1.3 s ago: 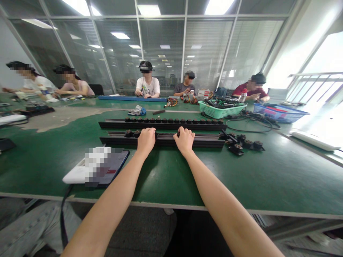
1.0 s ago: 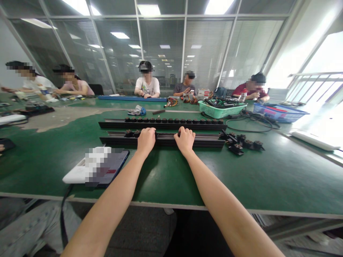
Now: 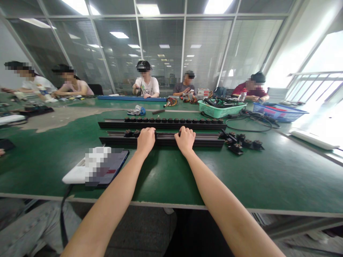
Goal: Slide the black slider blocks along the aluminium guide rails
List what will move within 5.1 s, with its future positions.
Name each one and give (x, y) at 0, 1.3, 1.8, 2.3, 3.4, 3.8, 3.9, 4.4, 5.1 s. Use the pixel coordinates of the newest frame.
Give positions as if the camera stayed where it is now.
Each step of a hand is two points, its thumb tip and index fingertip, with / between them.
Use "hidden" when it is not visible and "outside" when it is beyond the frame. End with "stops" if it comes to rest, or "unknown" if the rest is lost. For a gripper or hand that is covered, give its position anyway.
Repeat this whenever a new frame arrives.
black slider block: (155, 135) (156, 135) (156, 135) (156, 135) (156, 135) (156, 135) (156, 135) (159, 135) (168, 135)
left hand: (153, 132)/(156, 131) (153, 132)/(156, 131) (153, 132)/(156, 131) (153, 132)/(156, 131) (153, 132)/(156, 131) (153, 132)/(156, 131) (153, 132)/(157, 130) (158, 131)/(161, 129) (169, 139)/(171, 133)

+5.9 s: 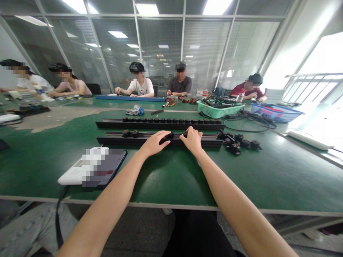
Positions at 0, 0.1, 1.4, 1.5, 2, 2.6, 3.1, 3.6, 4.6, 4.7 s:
black slider block: (186, 134) (187, 134) (190, 134) (190, 134) (191, 134) (192, 133) stops

